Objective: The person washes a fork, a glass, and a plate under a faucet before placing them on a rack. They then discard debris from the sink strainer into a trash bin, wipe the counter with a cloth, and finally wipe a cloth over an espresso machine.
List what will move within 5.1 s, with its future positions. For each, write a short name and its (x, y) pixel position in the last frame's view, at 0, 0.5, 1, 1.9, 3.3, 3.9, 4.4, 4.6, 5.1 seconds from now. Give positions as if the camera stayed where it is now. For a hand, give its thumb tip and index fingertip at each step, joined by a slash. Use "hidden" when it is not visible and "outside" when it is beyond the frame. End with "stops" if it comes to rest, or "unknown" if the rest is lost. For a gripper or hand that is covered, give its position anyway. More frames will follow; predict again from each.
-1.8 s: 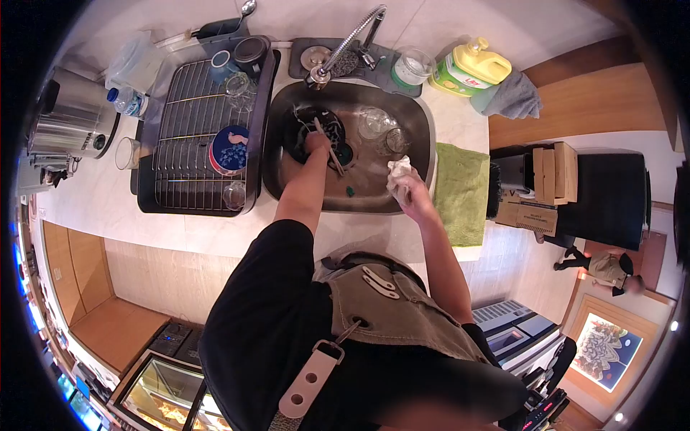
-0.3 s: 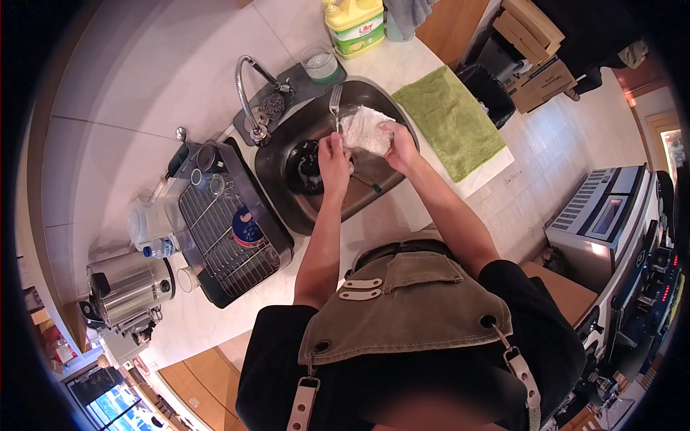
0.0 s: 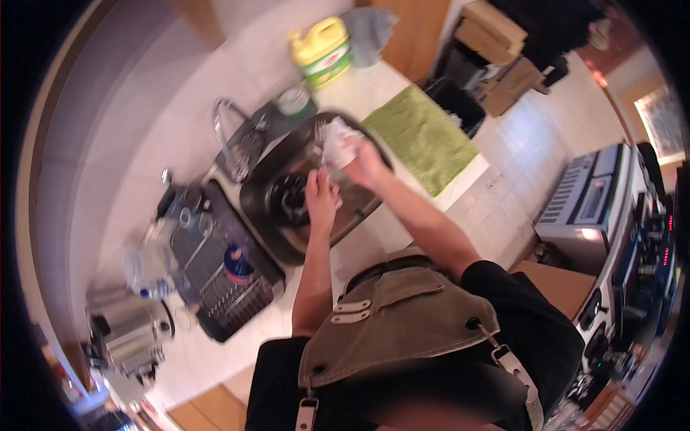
white dishcloth: (337, 144) (339, 142) (341, 137) (325, 150) (329, 162) stops
metal fork: (321, 154) (337, 166) (337, 163) (327, 182) (313, 167) (326, 174) (321, 180) (318, 182) (317, 185)
left hand: (324, 172)/(331, 181) (340, 174)/(342, 180) (340, 170)/(344, 182) (328, 193)/(334, 203) (313, 185)/(321, 193) (327, 185)/(327, 190) (321, 189)/(322, 198) (318, 194)/(319, 203) (315, 200)/(317, 209)
right hand: (345, 136)/(330, 132) (334, 136)/(331, 137) (333, 133)/(338, 133) (323, 156)/(330, 147) (328, 142)/(313, 148) (325, 152)/(320, 150) (320, 149)/(325, 145) (316, 155)/(322, 148) (322, 157)/(319, 155)

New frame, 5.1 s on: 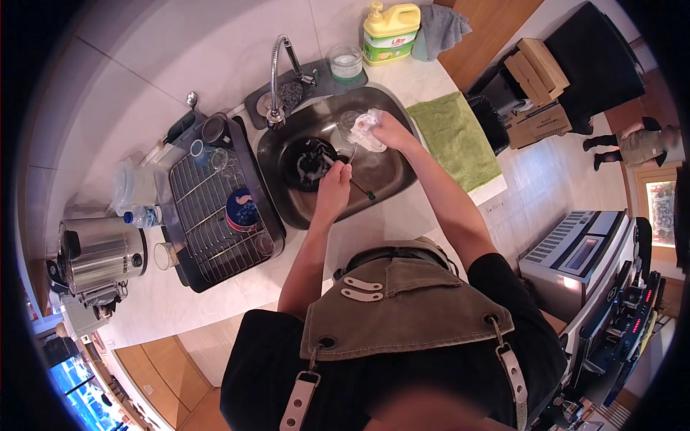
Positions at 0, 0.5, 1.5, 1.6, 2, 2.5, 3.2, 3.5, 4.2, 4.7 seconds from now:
white dishcloth: (367, 130) (390, 111) (366, 128) (365, 123) (363, 141) (375, 155) (340, 47) (342, 57) (345, 61) (346, 64)
metal fork: (354, 152) (345, 149) (369, 121) (367, 120) (362, 117) (339, 144) (292, 138) (325, 145) (332, 166) (335, 167)
metal table knife: (347, 177) (347, 177) (347, 177) (347, 177) (347, 177) (347, 177) (347, 177) (347, 177) (347, 177) (337, 157)
flexible chrome faucet spout: (274, 69) (274, 69) (274, 69) (274, 69) (274, 69) (274, 69) (276, 74) (301, 68) stops
left hand: (348, 166)/(345, 176) (335, 171)/(334, 181) (361, 144)/(363, 150) (352, 143)/(361, 144) (342, 135)/(355, 130) (319, 135)/(320, 135) (268, 130)/(280, 128) (307, 130)/(316, 128) (330, 156)/(326, 162) (327, 150)/(324, 155)
right hand: (364, 127)/(360, 125) (386, 107)/(382, 104) (373, 114)/(360, 114) (370, 111)/(360, 109) (364, 137)/(355, 131) (374, 153)/(374, 147) (346, 46)/(343, 33) (342, 51)/(339, 40) (317, 71)/(318, 69) (332, 103)/(316, 103)

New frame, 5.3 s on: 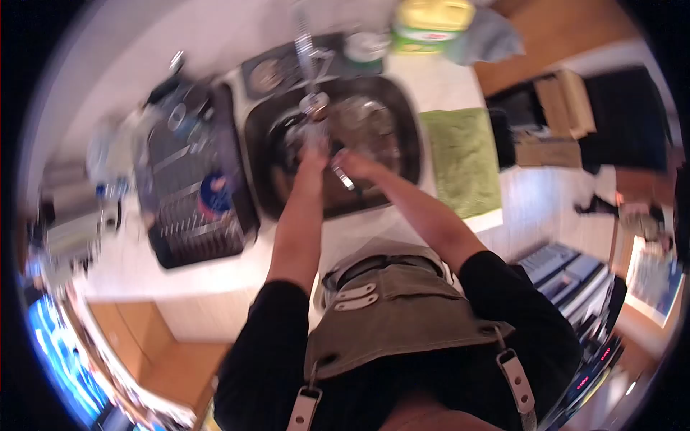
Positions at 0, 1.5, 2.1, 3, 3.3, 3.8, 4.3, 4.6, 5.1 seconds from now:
metal fork: (330, 162) (336, 148) (336, 146) (336, 143) (336, 153) (311, 140) (309, 143) (329, 150) (336, 145)
metal table knife: (337, 171) (298, 162) (316, 156) (346, 146) (368, 158) (357, 141) (355, 141) (364, 147) (365, 137)
left hand: (309, 129)/(314, 132) (312, 133)/(328, 131) (294, 126)/(304, 125) (321, 129)/(333, 128) (317, 133)/(325, 131) (288, 114)/(296, 110) (284, 124)/(287, 119) (313, 132)/(319, 130) (316, 115)/(321, 125)
right hand: (335, 165)/(334, 167) (324, 148)/(326, 152) (304, 123)/(301, 126) (350, 160)/(354, 155) (349, 165)/(345, 171) (322, 146)/(315, 148) (325, 148)/(319, 158) (346, 164)/(344, 172) (357, 165)/(357, 171)

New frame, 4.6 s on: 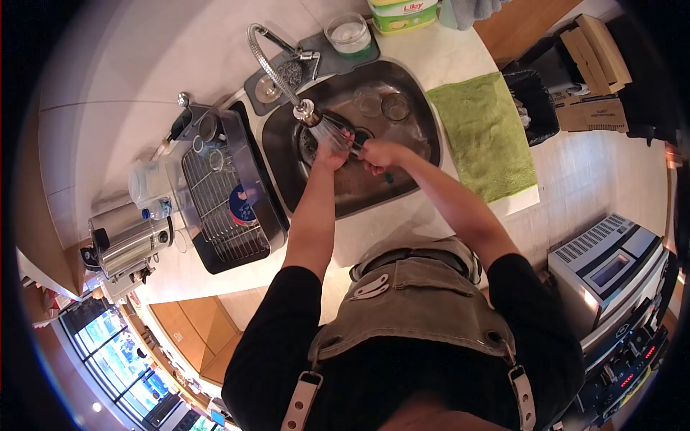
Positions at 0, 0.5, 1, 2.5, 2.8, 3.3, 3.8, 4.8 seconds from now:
metal fork: (347, 145) (354, 140) hidden (319, 137) (341, 147) (352, 146) (164, 130) (165, 142)
metal table knife: (347, 147) (354, 142) hidden (321, 139) (343, 149) (351, 148) (156, 137) (155, 156)
left hand: (331, 129)/(338, 126) (332, 112)/(340, 120) (307, 151)/(329, 144) (304, 124)/(303, 116) (335, 141)/(333, 127) (343, 145)/(343, 141) (337, 137)/(349, 132) (326, 137)/(336, 129)
right hand: (362, 158)/(363, 165) (371, 158)/(374, 163) (309, 135)/(312, 129) (332, 150)/(330, 151) (341, 156)/(339, 153) (343, 150)/(345, 147) (166, 145)/(167, 137) (159, 123)/(167, 104)

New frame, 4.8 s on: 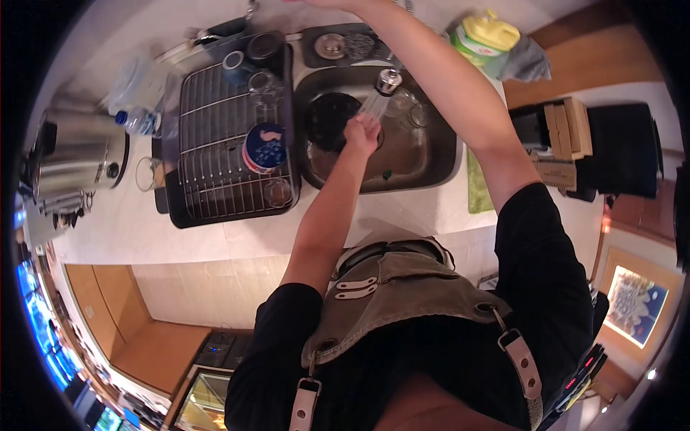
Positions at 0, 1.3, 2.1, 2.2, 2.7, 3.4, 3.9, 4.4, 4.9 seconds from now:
tall clear drinking glass: (402, 106) (371, 128) (364, 123) (360, 116) (363, 130) (372, 126) (370, 120) (353, 124) (372, 127)
left hand: (356, 117)/(368, 113) (358, 120)/(363, 120) (367, 116)/(369, 111) (375, 110)/(378, 103) (347, 109)/(350, 98) (358, 105)/(362, 98) (345, 105)/(351, 97) (329, 116)/(338, 109) (357, 96)/(363, 94)
right hand: outside (397, 108)/(384, 114) (389, 115)/(377, 114) (376, 117)/(374, 107) (379, 123)/(362, 131) (389, 117)/(373, 119) (393, 110)/(378, 116) (373, 115)/(367, 111) (387, 118)/(372, 123)

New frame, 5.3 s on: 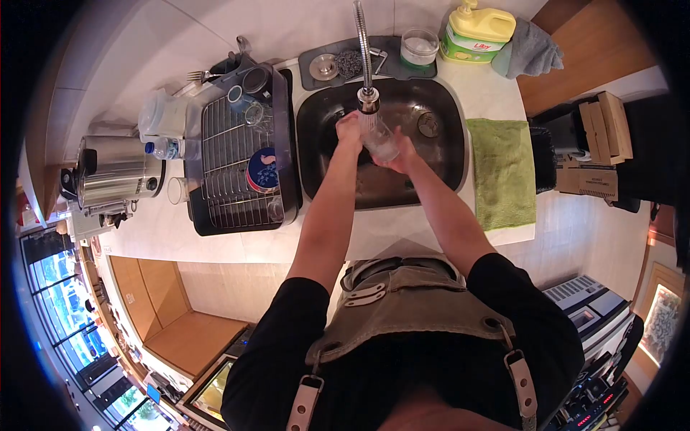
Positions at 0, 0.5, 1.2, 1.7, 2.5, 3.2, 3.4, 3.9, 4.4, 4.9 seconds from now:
tall clear drinking glass: (378, 139) (381, 135) (362, 128) (359, 132) (378, 136) (420, 108) (415, 91) (330, 93) (186, 135) (184, 115)
left hand: (361, 117)/(366, 110) (355, 117)/(358, 108) (338, 125)/(358, 120) (345, 123)/(366, 122) (359, 108)/(365, 104) (357, 110)/(368, 101) (356, 106)/(367, 96) (374, 111)/(380, 109) (393, 177)/(391, 171) (374, 176)/(373, 165)
right hand: (392, 131)/(376, 137) (390, 126)/(373, 129) (351, 143)/(358, 113) (355, 139)/(363, 119) (390, 122)/(372, 130) (447, 89)/(433, 96) (446, 60)/(441, 63) (341, 106)/(348, 47) (187, 140)/(170, 119) (183, 124)/(170, 106)

